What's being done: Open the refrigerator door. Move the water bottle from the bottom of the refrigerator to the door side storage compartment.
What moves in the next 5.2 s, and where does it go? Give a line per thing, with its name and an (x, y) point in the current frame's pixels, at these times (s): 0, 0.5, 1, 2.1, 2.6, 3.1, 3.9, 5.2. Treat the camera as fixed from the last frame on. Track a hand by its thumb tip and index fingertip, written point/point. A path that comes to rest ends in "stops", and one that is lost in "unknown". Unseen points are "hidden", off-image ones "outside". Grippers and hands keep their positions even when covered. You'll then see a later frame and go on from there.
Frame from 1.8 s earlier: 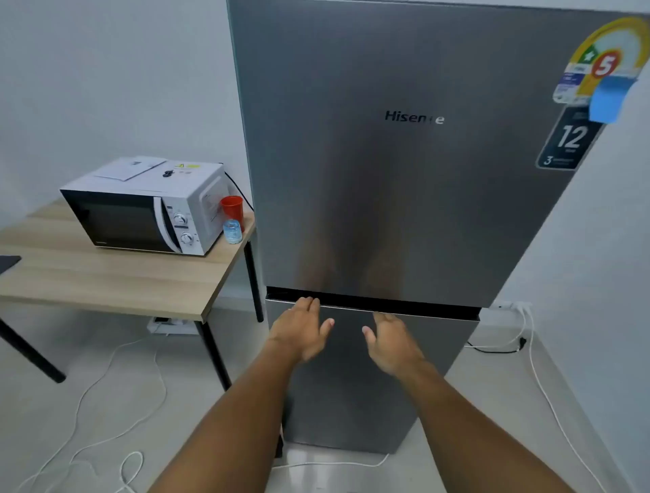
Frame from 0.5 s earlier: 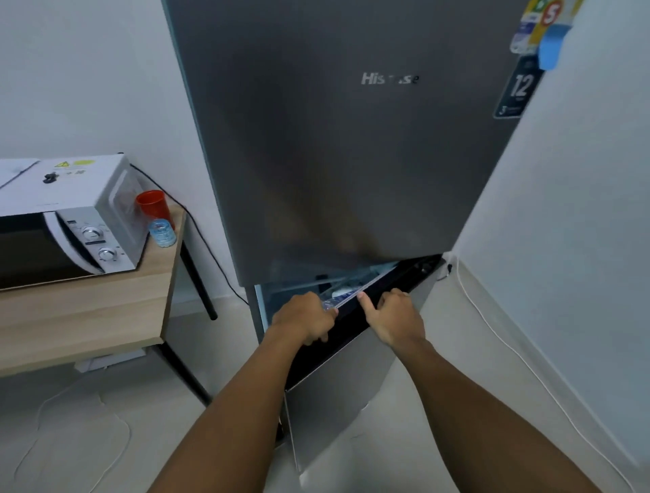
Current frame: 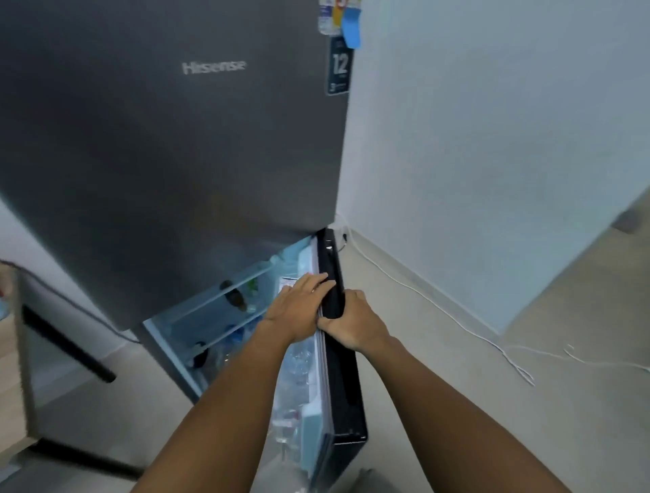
lower refrigerator door: (325, 376) (370, 350) (379, 331) (312, 356) stops
left hand: (312, 313)/(330, 278) (378, 296)/(391, 261) (395, 281)/(404, 242) (264, 335)/(267, 336) (243, 394)/(243, 391) (270, 465)/(266, 457) (261, 491)/(256, 484) (226, 393)/(224, 378)
right hand: (316, 318)/(336, 305) (405, 293)/(422, 293) (438, 266)/(455, 257) (314, 317)/(310, 319) (266, 385)/(266, 383) (302, 437)/(300, 431) (303, 433)/(302, 432) (247, 376)/(247, 366)

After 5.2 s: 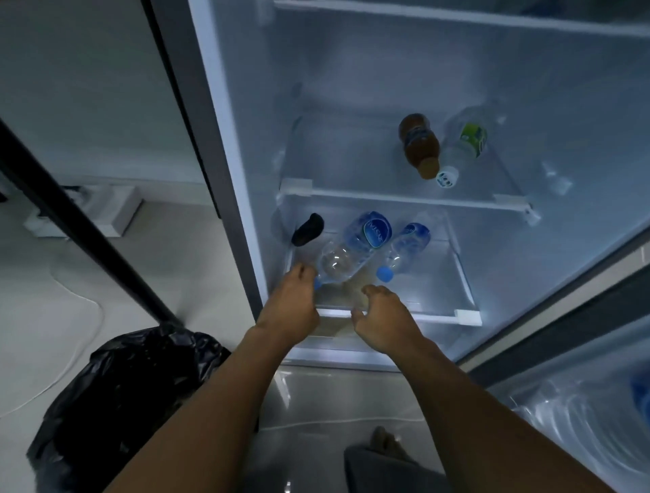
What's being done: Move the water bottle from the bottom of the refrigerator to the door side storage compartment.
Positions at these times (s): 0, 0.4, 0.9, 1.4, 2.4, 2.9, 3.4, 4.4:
small black curved item: (308, 230) (308, 230) (313, 224) (316, 263) hidden hidden hidden hidden
large Dasani water bottle: (352, 249) (352, 249) (352, 249) (352, 249) (352, 249) (352, 249) (352, 249) (372, 253)
left hand: (303, 304)/(315, 279) (315, 278)/(314, 243) (309, 262)/(316, 227) (310, 274)/(310, 255) (168, 358)/(159, 364) (141, 382)/(142, 379) (210, 334)/(214, 338) (381, 284)/(349, 257)
right hand: (354, 306)/(362, 292) (365, 297)/(372, 296) (368, 300)/(372, 290) (347, 313)/(352, 288) (335, 332)/(347, 312) (333, 325)/(351, 305) (337, 339)/(346, 310) (365, 312)/(361, 297)

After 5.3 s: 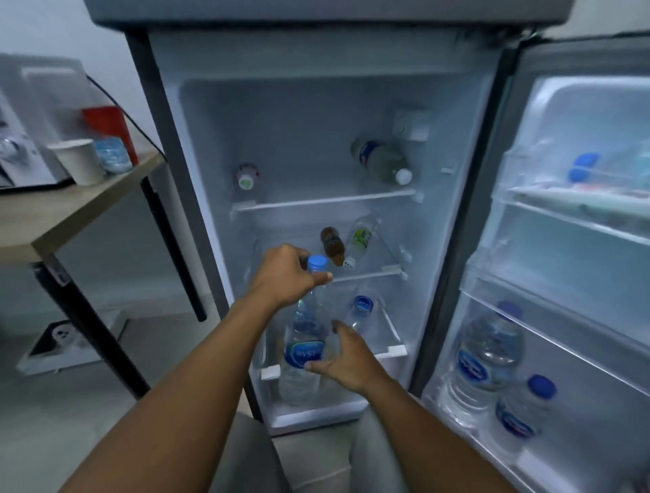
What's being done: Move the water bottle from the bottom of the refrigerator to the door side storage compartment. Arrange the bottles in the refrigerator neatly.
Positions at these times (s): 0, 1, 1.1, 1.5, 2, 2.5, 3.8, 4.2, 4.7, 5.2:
large Dasani water bottle: (305, 337) (613, 458) (632, 474) (645, 485) (637, 483) (635, 463) (614, 470) (614, 470) hidden hidden
small Nestle water bottle with dark blue cap: (518, 417) hidden hidden hidden hidden (573, 437) (382, 339) (309, 361) (298, 290) (290, 262)
left hand: (334, 276)/(312, 278) outside outside outside outside/(644, 404) (566, 407)/(575, 380) (390, 344)/(392, 292) (296, 394)/(299, 329) (289, 318)/(265, 291) (292, 281)/(271, 265)
right hand: (304, 366)/(326, 323) (528, 454)/(596, 438) (541, 464)/(616, 451) (556, 477)/(641, 472) (570, 485)/(631, 479) outside/(632, 480) (379, 381)/(397, 340) (326, 388)/(331, 335) (327, 304)/(342, 277) (345, 286)/(358, 266)

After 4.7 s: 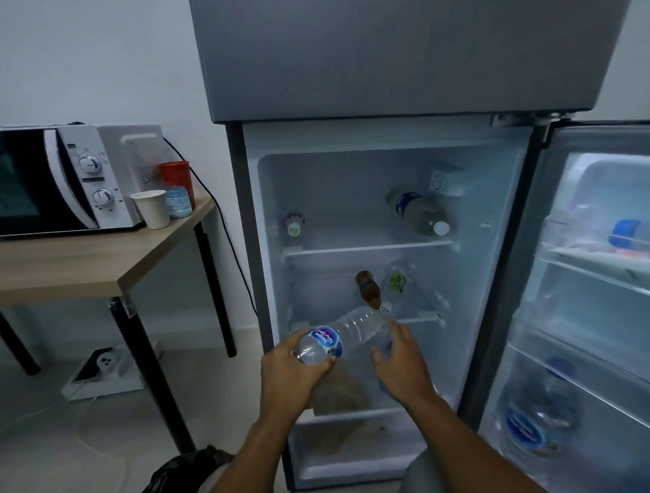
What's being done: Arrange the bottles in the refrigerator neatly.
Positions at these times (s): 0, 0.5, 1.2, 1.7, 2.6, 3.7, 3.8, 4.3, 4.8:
small Nestle water bottle with dark blue cap: (343, 334) (334, 308) (331, 269) (314, 240) (318, 219) stops
left hand: (337, 362)/(314, 334) (336, 324)/(316, 308) (336, 293)/(312, 275) (326, 256)/(299, 240) (326, 221)/(306, 216) (330, 299)/(335, 281) (333, 308)/(334, 293) (343, 319)/(326, 304) (347, 322)/(329, 300)
right hand: (370, 350)/(384, 323) (383, 331)/(396, 312) (373, 331)/(379, 327) (385, 257)/(398, 233) (386, 253)/(390, 248) (388, 273)/(393, 244) (385, 278)/(394, 244) (375, 361)/(384, 358) (381, 373)/(402, 352)

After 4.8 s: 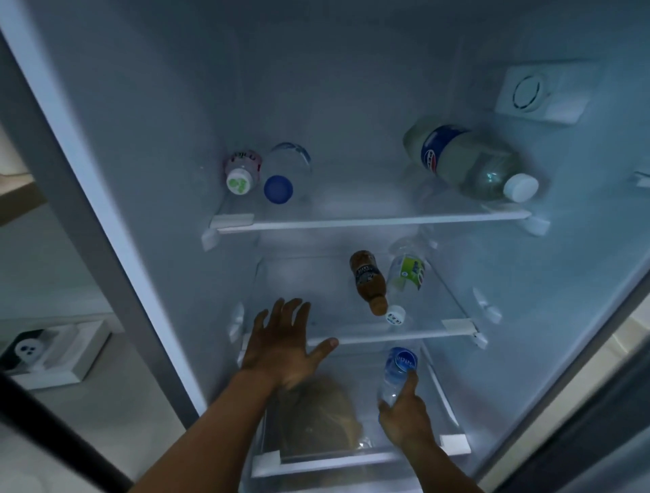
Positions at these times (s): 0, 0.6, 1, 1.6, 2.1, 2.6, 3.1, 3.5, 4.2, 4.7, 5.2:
small Dasani water bottle with light blue cap: (397, 374) (410, 364) (387, 387) (493, 169) (346, 176) (330, 166) stops
100 Plus bottle with green label: (406, 278) (406, 278) (406, 278) (406, 278) (406, 278) (406, 278) (406, 278) (411, 278) (449, 246) (554, 14) (378, 155)
right hand: (380, 402)/(411, 370) (404, 370)/(426, 351) (411, 317)/(423, 332) outside/(635, 111) (336, 201)/(366, 164) (316, 191)/(338, 175) (376, 296)/(414, 270) (406, 316)/(417, 295) (464, 172)/(483, 177) outside (392, 179)/(409, 160)

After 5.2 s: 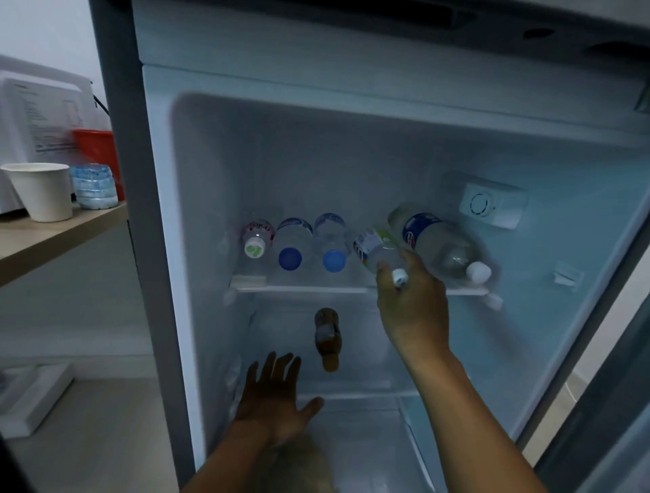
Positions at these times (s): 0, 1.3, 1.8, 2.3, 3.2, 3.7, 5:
100 Plus bottle with green label: (379, 254) (388, 242) stops
small brown drink bottle: (328, 337) (349, 340) (377, 360) (439, 254) (369, 250) (362, 243) (356, 228)
right hand: (382, 258)/(395, 244) (355, 364)/(360, 347) (388, 317)/(401, 336) (461, 242)/(475, 247) (375, 277)/(377, 262) (362, 291)/(374, 252) (371, 274)/(404, 237)

